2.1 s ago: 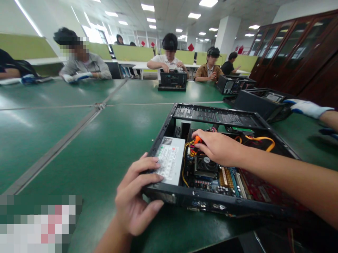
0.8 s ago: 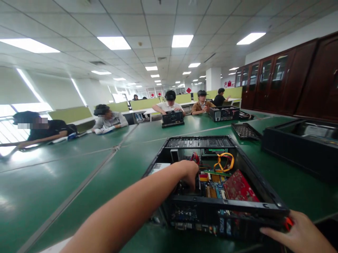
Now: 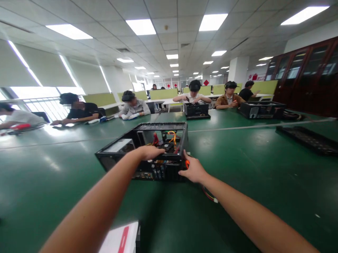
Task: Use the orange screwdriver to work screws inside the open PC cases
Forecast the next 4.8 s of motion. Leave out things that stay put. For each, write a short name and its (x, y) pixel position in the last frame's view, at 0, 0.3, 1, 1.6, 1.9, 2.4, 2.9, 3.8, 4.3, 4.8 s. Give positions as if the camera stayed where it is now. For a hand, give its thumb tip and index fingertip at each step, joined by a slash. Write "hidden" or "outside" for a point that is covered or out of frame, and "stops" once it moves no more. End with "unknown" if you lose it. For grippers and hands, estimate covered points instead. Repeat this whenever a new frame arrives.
orange and black screwdriver: (187, 164) (150, 163) (274, 209) (252, 203) (237, 190) (231, 184) (232, 190) (238, 194) stops
open black PC case with silver power supply and red card: (148, 151) (116, 148) (110, 177) stops
left hand: (165, 152)/(162, 156) (127, 142)/(123, 144) (226, 183)/(222, 178) (253, 207)/(243, 187) (245, 194)/(242, 190) (240, 191)/(236, 190) (240, 194)/(239, 192) (248, 200)/(246, 195) (248, 199)/(245, 193) (250, 200)/(248, 193)
right hand: (179, 173)/(182, 149) (143, 180)/(150, 150) (259, 196)/(244, 180) (252, 184)/(251, 185) (248, 200)/(239, 193) (245, 201)/(236, 189) (245, 200)/(236, 190) (244, 208)/(239, 199) (244, 211)/(241, 200) (244, 208)/(240, 197)

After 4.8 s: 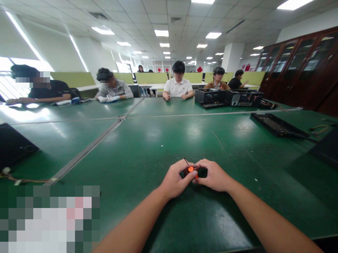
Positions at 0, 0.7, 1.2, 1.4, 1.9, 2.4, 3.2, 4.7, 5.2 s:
left hand: (196, 173)/(197, 168) (195, 174)/(196, 168) (196, 174)/(193, 175) (195, 174)/(194, 174) stops

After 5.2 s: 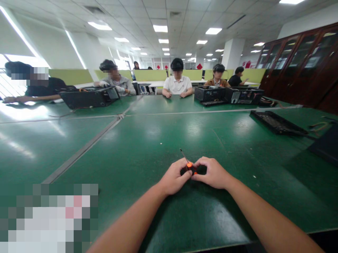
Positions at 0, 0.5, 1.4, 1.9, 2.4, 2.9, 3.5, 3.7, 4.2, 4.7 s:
orange and black screwdriver: (190, 165) (190, 163) (190, 164) (190, 164) (189, 164) (189, 163) (189, 164) (189, 164) (189, 164) (201, 163)
left hand: (191, 172)/(195, 171) (192, 169)/(194, 172) (192, 170)/(194, 172) (190, 165)/(193, 172) (191, 170)/(193, 173) (190, 166)/(193, 172) (186, 162)/(192, 172) (192, 169)/(194, 171) (192, 164)/(192, 164) (195, 174)/(196, 173)
right hand: (192, 177)/(193, 171) (192, 177)/(193, 172) (192, 178)/(192, 174) (191, 178)/(192, 175) (191, 179)/(192, 176) (191, 179)/(193, 177) (191, 179)/(193, 176) (191, 180)/(194, 177) (192, 178)/(194, 173) (202, 158)/(204, 155)

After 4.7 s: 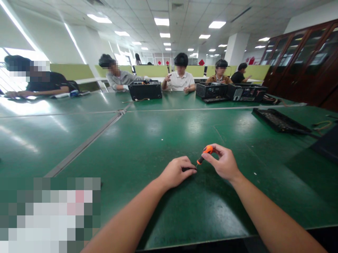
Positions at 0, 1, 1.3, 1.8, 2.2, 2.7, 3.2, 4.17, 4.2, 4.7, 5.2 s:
orange and black screwdriver: (202, 159) (199, 159) (197, 163) (199, 161) (199, 161) (199, 163) (199, 163) (200, 164) (200, 164) (200, 164) (200, 168)
left hand: (196, 170)/(197, 168) (186, 164)/(186, 165) (184, 167)/(184, 168) (185, 167)/(186, 167) (185, 168)/(187, 168) (185, 168)/(186, 169) (185, 168)/(187, 169) (186, 170)/(187, 171) stops
right hand: (203, 154)/(205, 152) (201, 162)/(201, 158) (201, 165)/(201, 162) (204, 164)/(203, 160) (202, 163)/(202, 159) (202, 164)/(202, 161) (202, 164)/(202, 161) (203, 166)/(202, 163) (203, 166)/(202, 163) (203, 166)/(202, 164) (203, 169)/(202, 168)

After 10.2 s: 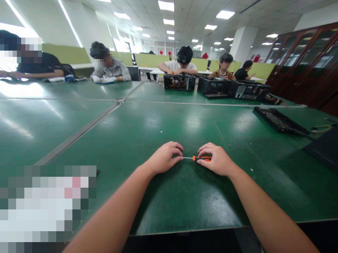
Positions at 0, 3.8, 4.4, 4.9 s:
orange and black screwdriver: (197, 158) hidden hidden (217, 86)
open black PC case with yellow-labelled power supply: (324, 146) (205, 146) (208, 141) (194, 140)
left hand: (183, 159)/(184, 161) (187, 164)/(190, 145) (191, 153)/(193, 134) (139, 129)/(150, 136)

